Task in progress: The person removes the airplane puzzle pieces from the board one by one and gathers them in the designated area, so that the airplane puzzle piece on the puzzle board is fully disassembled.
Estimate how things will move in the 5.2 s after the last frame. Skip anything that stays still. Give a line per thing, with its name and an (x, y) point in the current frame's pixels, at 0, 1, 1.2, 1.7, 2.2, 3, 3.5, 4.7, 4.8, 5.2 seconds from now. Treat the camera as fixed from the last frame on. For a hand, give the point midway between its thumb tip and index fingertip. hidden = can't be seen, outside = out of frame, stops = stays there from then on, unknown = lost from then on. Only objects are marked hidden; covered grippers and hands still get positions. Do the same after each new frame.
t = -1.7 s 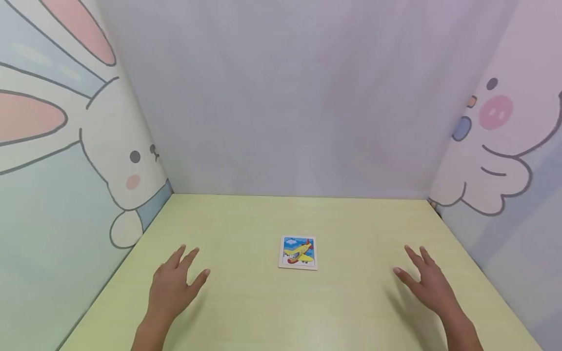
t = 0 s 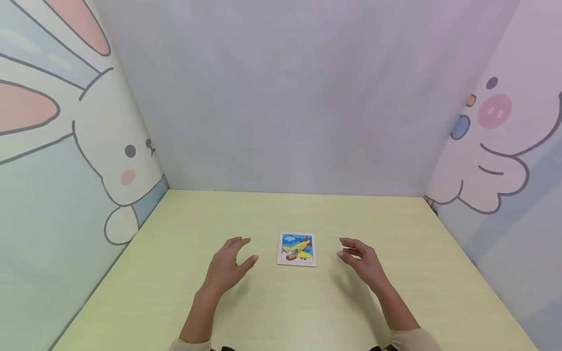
left hand: (251, 253) (279, 255) (282, 255) (293, 260) (299, 266) (302, 269) stops
right hand: (341, 250) (316, 243) (311, 241) (303, 238) (297, 234) (287, 239) stops

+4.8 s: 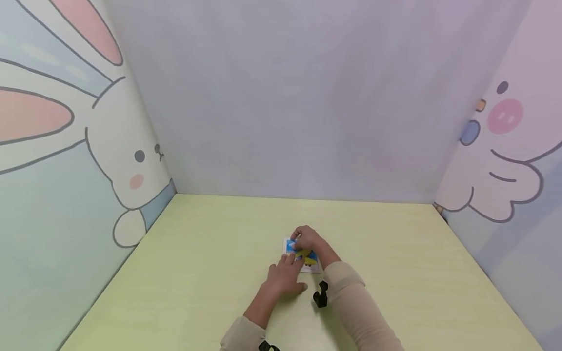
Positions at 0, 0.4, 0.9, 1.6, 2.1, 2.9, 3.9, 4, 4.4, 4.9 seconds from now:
blue puzzle piece with cloud: (292, 245) (292, 245) (292, 244) (295, 242) (302, 235) (317, 239) (331, 239) (333, 239) (332, 237) (330, 235)
right hand: (293, 246) (293, 245) (293, 245) (297, 242) (306, 234) (321, 238) (336, 238) (337, 238) (336, 235) (335, 233)

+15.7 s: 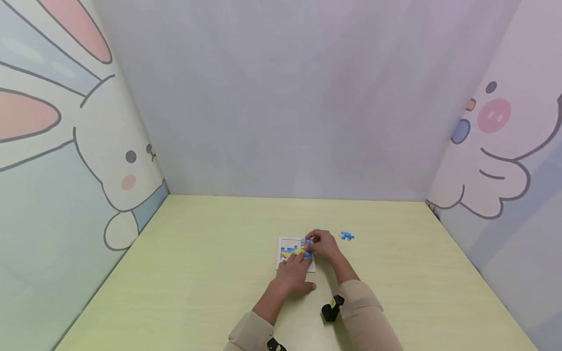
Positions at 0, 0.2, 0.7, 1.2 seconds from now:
right hand: (307, 245) (309, 244) (312, 242) (319, 241)

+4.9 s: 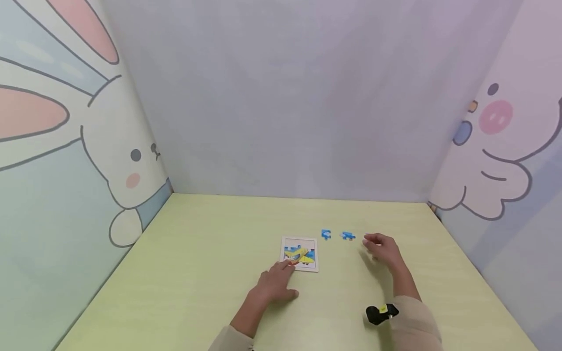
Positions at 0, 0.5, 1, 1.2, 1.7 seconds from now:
right hand: (368, 241) (359, 241) (344, 244) (334, 246) (311, 246)

